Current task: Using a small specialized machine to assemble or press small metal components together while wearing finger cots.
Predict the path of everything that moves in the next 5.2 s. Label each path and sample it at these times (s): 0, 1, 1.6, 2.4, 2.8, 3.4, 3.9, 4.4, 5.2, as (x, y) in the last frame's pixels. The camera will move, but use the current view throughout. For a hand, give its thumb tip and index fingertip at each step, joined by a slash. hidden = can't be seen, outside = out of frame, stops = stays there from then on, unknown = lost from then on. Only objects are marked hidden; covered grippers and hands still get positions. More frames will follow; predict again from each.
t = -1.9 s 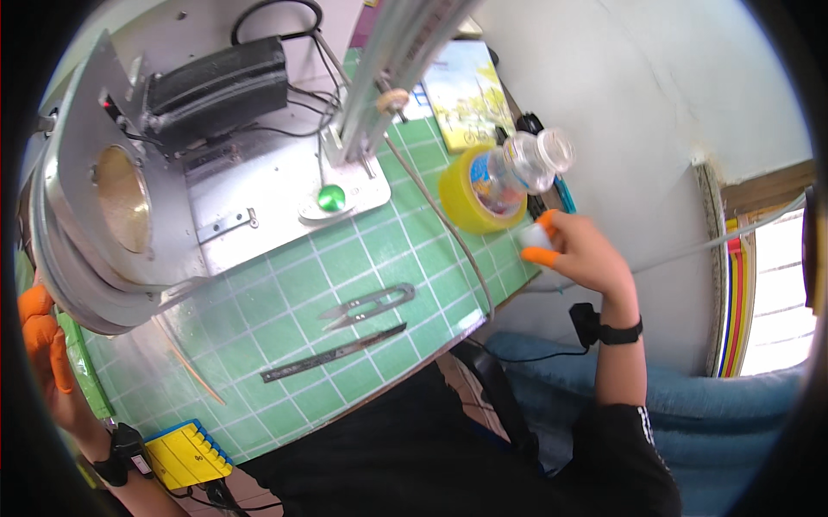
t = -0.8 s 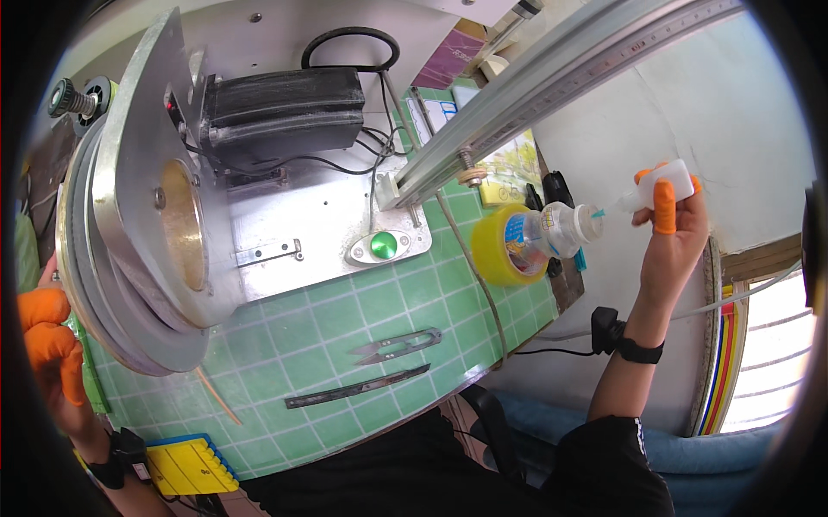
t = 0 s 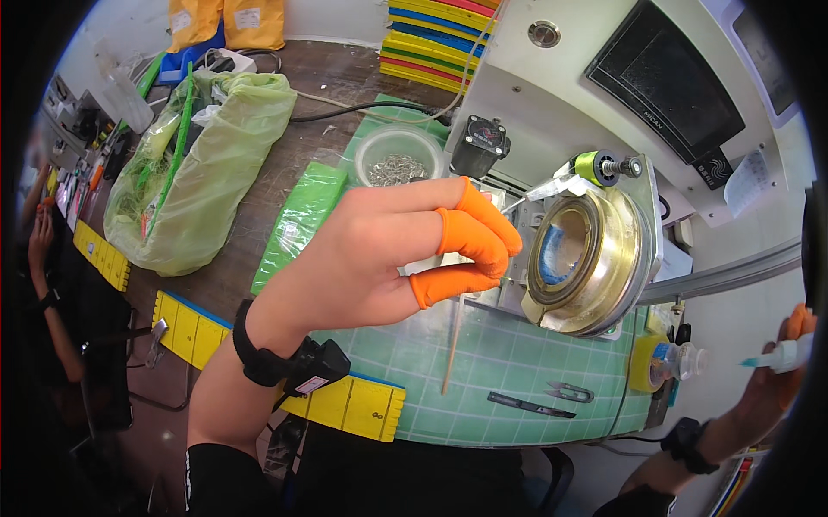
small white glue bottle with teal nozzle: (790, 354) (717, 257) (708, 253) (695, 251) (691, 252) (690, 252) (693, 253) (699, 289) (732, 367)

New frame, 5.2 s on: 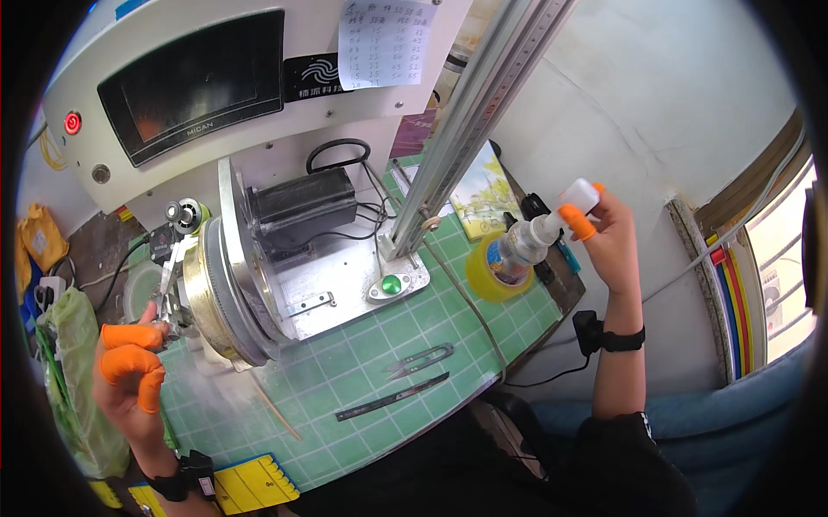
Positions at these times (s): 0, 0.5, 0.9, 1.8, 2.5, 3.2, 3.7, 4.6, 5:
small white glue bottle with teal nozzle: (576, 200) (556, 221) stops
slim black utility knife: (393, 397) (393, 397) (399, 406) (266, 380) (165, 356) (184, 366) (164, 372) (396, 398) (396, 398)
left hand: (160, 371)/(150, 361) (172, 366)/(157, 358) (187, 357)/(169, 348) (184, 359)/(169, 351) (188, 362)/(168, 351) (188, 362)/(165, 349) (189, 365)/(167, 354) (130, 337)/(128, 329) (174, 325)/(167, 320)
right hand: (568, 210)/(572, 196) (422, 403)/(408, 388) (430, 413)/(406, 399) (311, 351)/(316, 319) (195, 365)/(196, 288) (218, 389)/(212, 314) (203, 385)/(223, 316) (395, 375)/(387, 363) (541, 494)/(496, 507)

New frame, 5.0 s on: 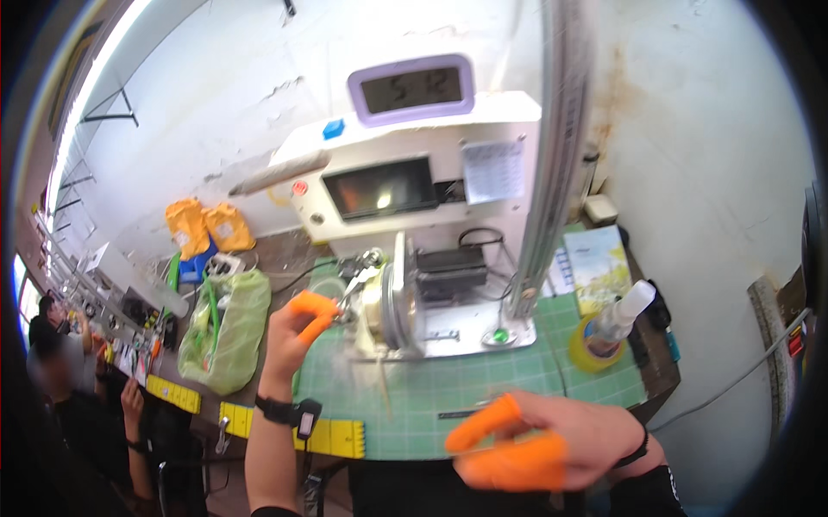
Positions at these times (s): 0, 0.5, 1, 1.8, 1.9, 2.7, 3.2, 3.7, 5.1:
right hand: (491, 481)/(452, 463) outside/(388, 510) (511, 292)/(517, 271) (541, 297)/(542, 263) (470, 344)/(467, 321) (262, 494)/(240, 470) (273, 479)/(261, 462) (295, 465)/(298, 457) (355, 462)/(316, 423)

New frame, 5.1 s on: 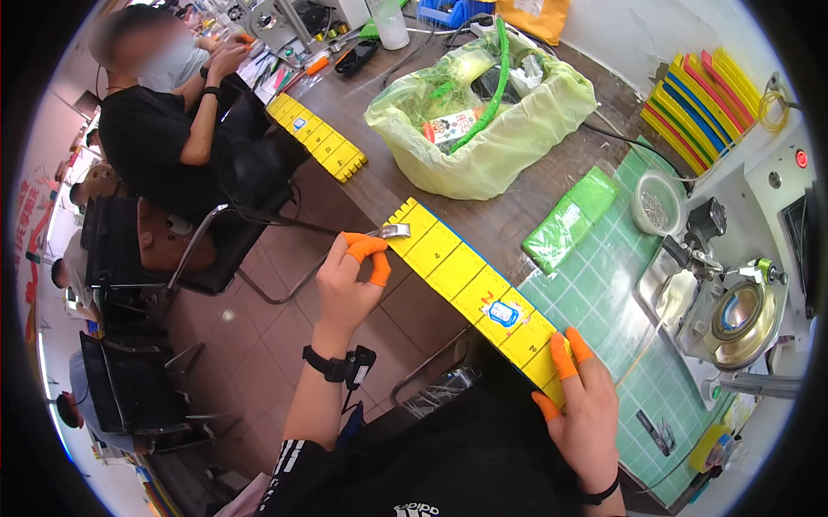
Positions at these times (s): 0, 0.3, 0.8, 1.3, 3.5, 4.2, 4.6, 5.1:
left hand: (379, 258)/(379, 247) (381, 260)/(379, 245) (391, 258)/(391, 247) (401, 351)/(411, 331) (653, 199)/(653, 193) (631, 202)/(641, 202) (654, 204)/(658, 196) (654, 186)/(660, 183)
right hand: (544, 402)/(561, 341) (545, 402)/(563, 339) (545, 402)/(562, 341) (542, 399)/(571, 340) (616, 437)/(619, 419) (617, 433)/(622, 414) (616, 430)/(619, 414) (613, 426)/(616, 410)

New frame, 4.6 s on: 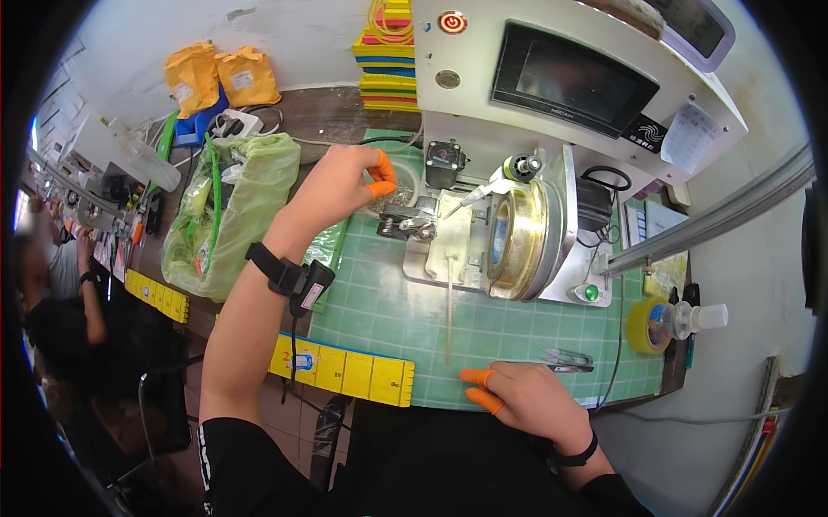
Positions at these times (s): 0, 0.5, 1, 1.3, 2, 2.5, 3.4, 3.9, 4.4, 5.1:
left hand: (384, 189)/(385, 179) (372, 175)/(381, 166) (375, 176)/(383, 166) (357, 187)/(359, 177) (406, 393)/(413, 385) (401, 408)/(396, 375) (387, 242)/(391, 228) (407, 232)/(414, 215) (403, 235)/(415, 218) (399, 242)/(411, 223)
right hand: (474, 396)/(471, 379) (466, 395)/(463, 378) (464, 388)/(460, 373) (456, 374)/(449, 353) (424, 406)/(418, 381) (459, 420)/(436, 399) (432, 288)/(437, 255) (449, 243)/(449, 237) (444, 248)/(444, 237) (440, 236)/(448, 227)

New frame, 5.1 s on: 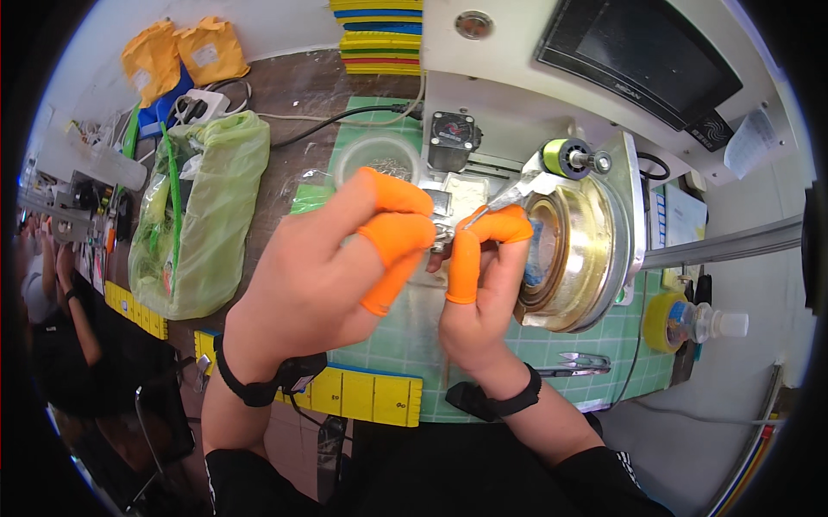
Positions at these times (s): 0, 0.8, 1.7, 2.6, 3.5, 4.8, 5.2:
left hand: (403, 254)/(421, 234) (414, 276)/(430, 249) (375, 266)/(385, 240) (421, 413)/(463, 387) (506, 512)/(513, 474) (420, 499)/(435, 317) (443, 436)/(439, 331)
right hand: (455, 240)/(466, 229) (462, 241)/(464, 229) (454, 242)/(447, 227) unknown

